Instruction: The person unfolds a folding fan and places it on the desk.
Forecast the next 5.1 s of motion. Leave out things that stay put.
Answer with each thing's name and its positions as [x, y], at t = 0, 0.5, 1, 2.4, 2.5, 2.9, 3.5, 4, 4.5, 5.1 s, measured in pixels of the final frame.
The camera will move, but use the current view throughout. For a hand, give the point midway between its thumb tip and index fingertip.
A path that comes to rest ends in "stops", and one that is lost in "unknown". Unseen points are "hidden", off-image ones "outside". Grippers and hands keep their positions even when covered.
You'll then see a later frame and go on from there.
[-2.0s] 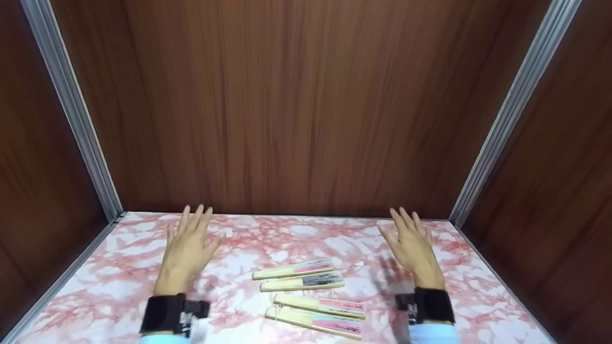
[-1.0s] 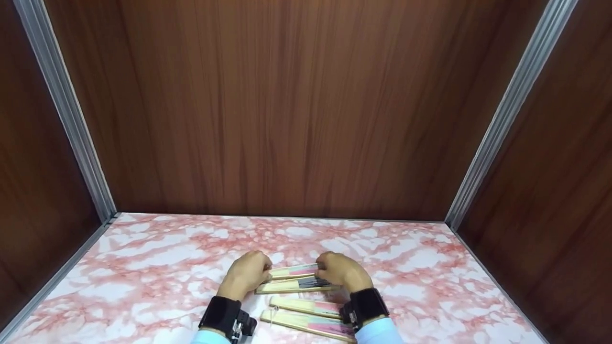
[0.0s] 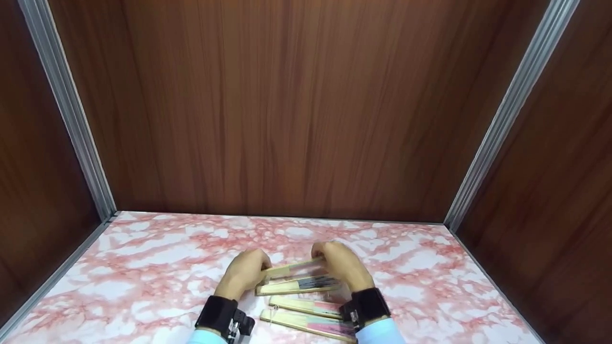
pale pink and white folding fan: [291, 268] [298, 226] [297, 229] [296, 211] [296, 211] [295, 207] [291, 200] [280, 193] [247, 189] [209, 218]
left hand: [276, 271] [293, 243] [298, 243] [288, 233] [288, 233] [284, 230] [280, 227] [264, 222] [227, 212] [174, 214]
right hand: [319, 254] [303, 227] [299, 233] [318, 221] [318, 222] [321, 221] [326, 219] [320, 221] [313, 226] [242, 274]

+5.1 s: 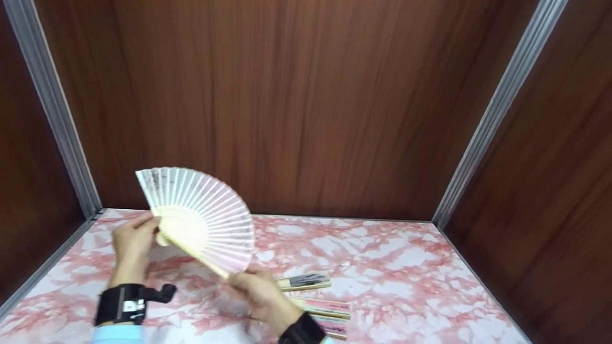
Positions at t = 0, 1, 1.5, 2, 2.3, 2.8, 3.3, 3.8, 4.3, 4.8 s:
pale pink and white folding fan: [198, 216] [173, 262] [171, 259] [170, 265] [166, 267] stops
white and grey painted folding fan: [296, 283] [296, 283] [296, 283] [296, 283] [296, 283] [296, 283] [296, 283] [296, 283] [290, 285] [289, 293]
left hand: [162, 212] [142, 247] [136, 249] [136, 246] [130, 223] [201, 187] [270, 222] [275, 259] [276, 286] [272, 292]
right hand: [232, 272] [174, 314] [169, 314] [166, 319] [182, 302] [279, 227] [325, 232] [317, 254] [311, 281] [317, 292]

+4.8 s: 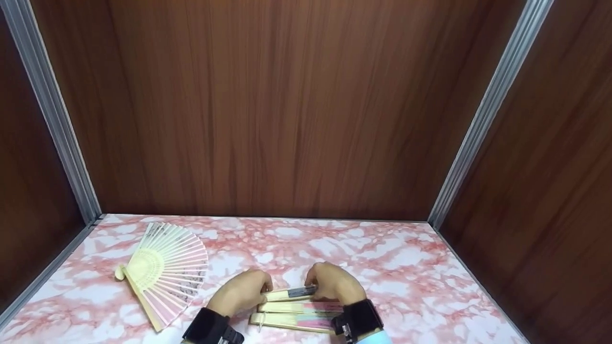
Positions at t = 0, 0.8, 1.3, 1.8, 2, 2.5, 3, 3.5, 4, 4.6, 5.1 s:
white and grey painted folding fan: [288, 293] [287, 298] [285, 289] [284, 271] [285, 253] [284, 233] [289, 235] [289, 236] [289, 234] [287, 226] [283, 214]
left hand: [271, 293] [270, 301] [270, 296] [275, 281] [276, 269] [287, 249] [290, 251] [289, 249] [288, 248] [281, 246] [274, 235]
right hand: [315, 292] [314, 296] [313, 285] [308, 256] [309, 231] [297, 225] [296, 232] [295, 234] [294, 236] [302, 233] [311, 228]

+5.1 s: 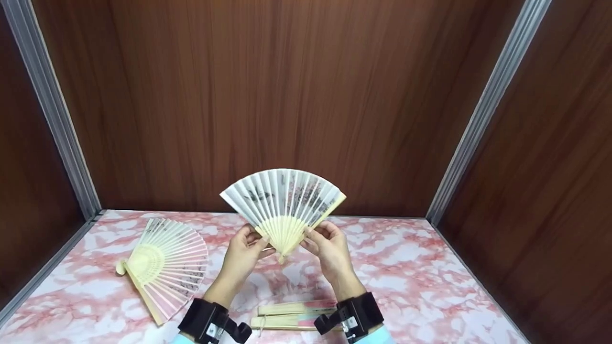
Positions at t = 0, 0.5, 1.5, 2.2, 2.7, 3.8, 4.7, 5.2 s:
white and grey painted folding fan: [283, 209] [280, 201] [262, 192] [263, 201] [250, 202] [256, 247] [260, 260] [260, 258]
left hand: [274, 231] [266, 227] [245, 218] [249, 220] [228, 217] [233, 235] [238, 244] [237, 234]
right hand: [310, 224] [312, 222] [308, 222] [304, 231] [288, 241] [271, 293] [289, 290] [308, 271]

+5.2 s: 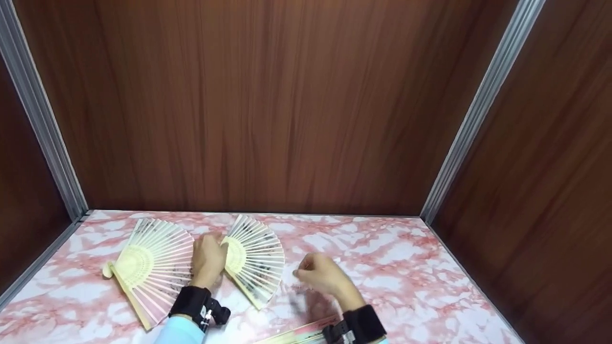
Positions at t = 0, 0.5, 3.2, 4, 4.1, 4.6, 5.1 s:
bright pink and blue folding fan: [301, 333] [301, 333] [310, 324] [314, 321] [314, 317] [310, 269] [307, 222]
left hand: [229, 234] [243, 215] [287, 327] [289, 327] [291, 323] [296, 273] [300, 232]
right hand: [301, 272] [323, 254] [322, 312] [323, 309] [323, 305] [328, 231] [301, 224]

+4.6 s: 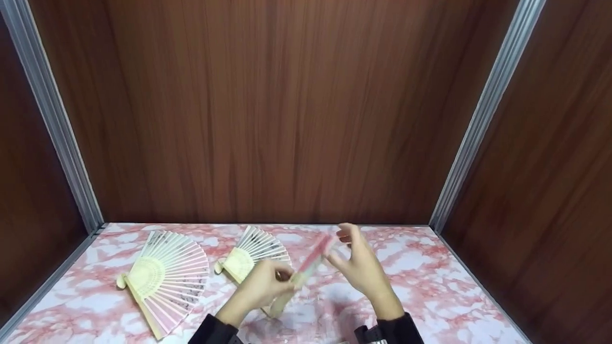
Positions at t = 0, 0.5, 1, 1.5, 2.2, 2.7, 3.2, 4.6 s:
bright pink and blue folding fan: [303, 271] [301, 231] [298, 238] [296, 233] [295, 223] [294, 222] stops
left hand: [302, 283] [305, 242] [301, 247] [295, 246] [287, 240] [283, 237] stops
right hand: [333, 240] [306, 234] [305, 240] [307, 240] [315, 236] [315, 235] stops

